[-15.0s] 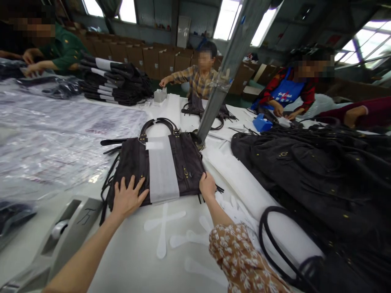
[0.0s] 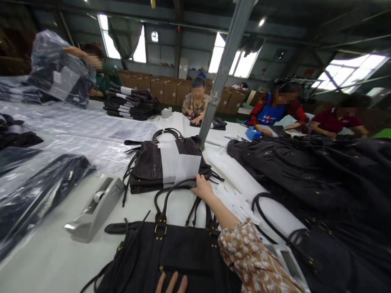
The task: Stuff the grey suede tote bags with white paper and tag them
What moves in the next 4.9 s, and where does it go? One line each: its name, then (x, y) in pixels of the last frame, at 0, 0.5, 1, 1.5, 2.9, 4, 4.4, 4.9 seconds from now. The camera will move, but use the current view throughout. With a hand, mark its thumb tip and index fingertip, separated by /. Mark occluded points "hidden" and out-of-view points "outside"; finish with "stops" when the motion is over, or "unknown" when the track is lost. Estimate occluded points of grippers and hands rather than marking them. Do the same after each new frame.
grey suede tote bag: (174, 259) (179, 250) (189, 242) (195, 247) (187, 251) (160, 217) (181, 233) (183, 230)
small white paper tag: hidden hidden hidden hidden (202, 225) (205, 160) (198, 163) (198, 168)
right hand: (194, 188)/(196, 178) (192, 189)/(194, 187) (192, 173)/(193, 173) (231, 185)/(229, 184) (198, 206)/(196, 213) (201, 162)/(203, 165) (198, 159)/(197, 166) (196, 161)/(200, 168)

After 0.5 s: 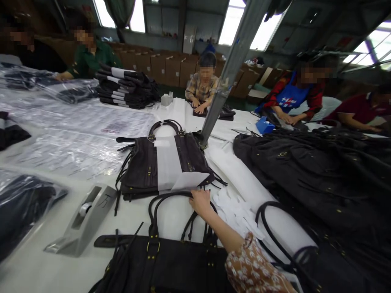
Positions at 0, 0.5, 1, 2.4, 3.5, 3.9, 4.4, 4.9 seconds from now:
grey suede tote bag: (171, 270) (180, 280) outside outside (148, 244) (170, 268) (169, 278) (171, 283)
small white paper tag: hidden hidden hidden (195, 261) (203, 177) (195, 179) (194, 188) (196, 180)
right hand: (190, 197)/(192, 195) (189, 184)/(190, 184) (234, 198)/(232, 196) (192, 237)/(190, 239) (198, 182)/(201, 180) (193, 178)/(194, 182) (192, 178)/(197, 184) (194, 183)/(198, 182)

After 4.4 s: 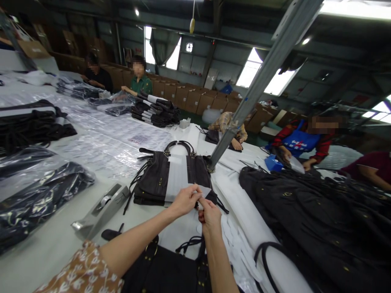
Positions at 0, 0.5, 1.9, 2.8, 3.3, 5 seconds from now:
grey suede tote bag: (168, 271) (170, 275) (166, 272) (164, 287) outside outside
small white paper tag: (199, 202) (202, 194) (199, 190) (200, 189) (191, 194) (191, 194)
left hand: (201, 193)/(201, 196) (201, 196)/(201, 198) (196, 196)/(194, 199) (198, 197)/(193, 204) (182, 202)/(182, 197) (161, 242)/(160, 232)
right hand: (199, 193)/(202, 200) (200, 197)/(204, 198) (199, 178)/(199, 181) (203, 175)/(202, 179) unknown

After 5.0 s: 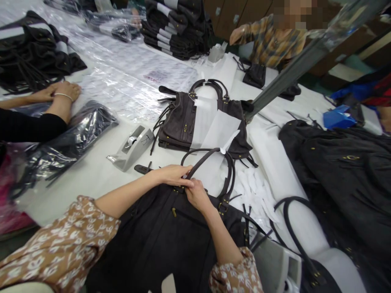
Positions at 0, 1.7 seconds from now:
grey suede tote bag: (171, 240) (179, 257)
left hand: (192, 187)/(190, 178) (141, 204)/(133, 191)
right hand: (185, 186)/(181, 185) (232, 249)/(257, 251)

